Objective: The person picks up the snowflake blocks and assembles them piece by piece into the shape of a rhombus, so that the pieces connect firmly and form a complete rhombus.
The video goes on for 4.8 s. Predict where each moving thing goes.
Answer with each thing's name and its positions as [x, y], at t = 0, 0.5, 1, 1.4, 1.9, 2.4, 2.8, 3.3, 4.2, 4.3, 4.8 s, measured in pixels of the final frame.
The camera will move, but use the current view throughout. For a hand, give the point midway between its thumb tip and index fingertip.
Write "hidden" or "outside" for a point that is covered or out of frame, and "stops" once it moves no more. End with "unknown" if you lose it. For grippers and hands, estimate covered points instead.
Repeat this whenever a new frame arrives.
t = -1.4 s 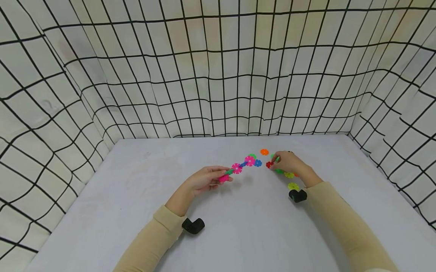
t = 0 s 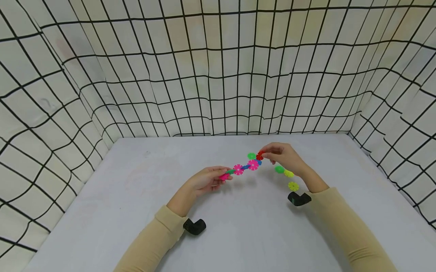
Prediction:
chain of pink, green and blue snowflake blocks: [238, 170] [238, 171] [231, 165] [228, 163] [225, 165] stops
red snowflake block: [260, 156] [258, 160] [252, 159] [248, 160] [246, 162] stops
left hand: [222, 172] [221, 171] [217, 160] [217, 158] [229, 167] stops
right hand: [254, 154] [251, 158] [246, 157] [242, 158] [241, 161] [240, 161] [239, 162] [239, 161] [264, 161] [266, 163] [270, 168]

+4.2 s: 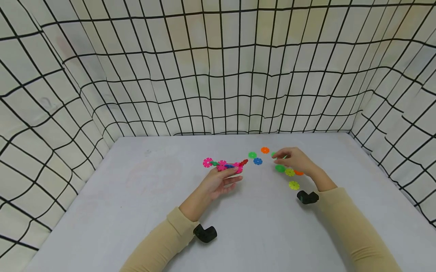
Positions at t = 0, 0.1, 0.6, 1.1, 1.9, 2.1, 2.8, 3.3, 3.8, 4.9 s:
light green snowflake block: [280, 168] [280, 168] [279, 168] [279, 168] [273, 158] [268, 155] [255, 160] stops
right hand: [265, 160] [267, 162] [271, 167] [271, 166] [264, 155] [261, 152] [249, 156] stops

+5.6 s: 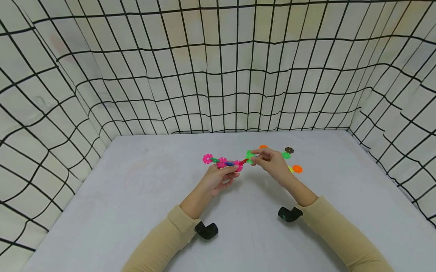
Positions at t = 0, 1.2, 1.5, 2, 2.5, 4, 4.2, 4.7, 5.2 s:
yellow snowflake block: [291, 169] [291, 169] [291, 169] [288, 170] [287, 170] [281, 158] [276, 156] [266, 155] [261, 156]
right hand: [243, 156] [268, 160] [275, 167] [278, 170] [278, 169] [273, 155] [269, 154] [258, 152] [253, 153]

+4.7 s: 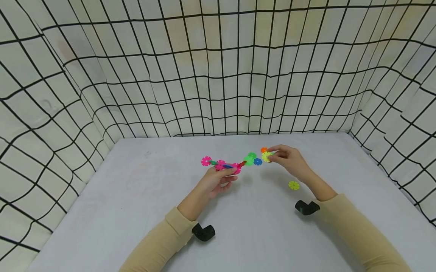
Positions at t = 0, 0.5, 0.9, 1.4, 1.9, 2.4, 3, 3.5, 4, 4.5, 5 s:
light green snowflake block: [249, 161] [250, 162] [252, 165] [252, 166] [252, 166] [253, 167] [255, 168] [254, 169] [254, 167] stops
yellow snowflake block: [266, 157] [262, 158] [261, 160] [261, 163] stops
left hand: [226, 169] [227, 170] [228, 171] [229, 172] [229, 173] [230, 173] [231, 175] [230, 175] [230, 169] [228, 164] [219, 158]
right hand: [259, 154] [254, 155] [254, 159] [254, 164] [254, 165] [255, 165] [256, 165] [255, 167] [255, 166] stops

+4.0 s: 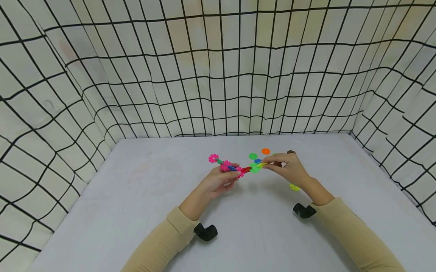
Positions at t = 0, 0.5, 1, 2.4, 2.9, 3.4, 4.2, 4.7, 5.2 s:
chain of pink, green and blue snowflake blocks: [225, 165] [226, 164] [227, 165] [229, 164] [228, 164] [229, 165] [232, 167] [236, 169] [238, 171]
red snowflake block: [247, 169] [248, 169] [249, 169] [249, 159] [248, 161] [250, 167] [254, 170] [257, 174] [259, 177]
light green snowflake block: [255, 168] [256, 167] [257, 166] [254, 155] [253, 158] [256, 164] [260, 168] [263, 172] [266, 175]
yellow snowflake block: [262, 165] [263, 164] [264, 163] [260, 151] [259, 154] [262, 161] [268, 165] [272, 170] hidden
yellow snowflake block: [294, 187] [294, 187] [294, 187] [294, 187] [295, 187] [293, 186] [282, 153] [262, 150] [246, 154]
left hand: [231, 169] [230, 165] [220, 159] [207, 159] [206, 159] [206, 159] [211, 159] [214, 162] [217, 162]
right hand: [256, 166] [257, 165] [258, 165] [282, 179] [288, 187] [287, 184] [277, 153] [257, 151] [242, 155]

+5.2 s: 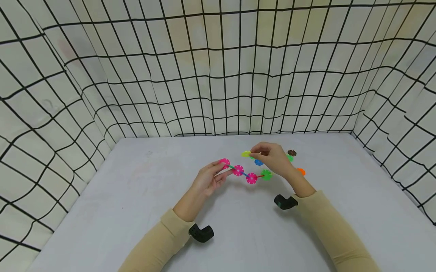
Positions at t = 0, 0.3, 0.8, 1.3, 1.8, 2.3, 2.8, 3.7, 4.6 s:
chain of pink, green and blue snowflake blocks: [238, 171] [240, 170] [241, 171] [243, 172] [243, 173] [243, 173] [243, 174] stops
yellow snowflake block: [247, 154] [240, 158] [238, 161] [237, 162] [237, 162] [237, 164] stops
right hand: [242, 154] [236, 158] [233, 161] [233, 162] [233, 163] [233, 162] [233, 163] stops

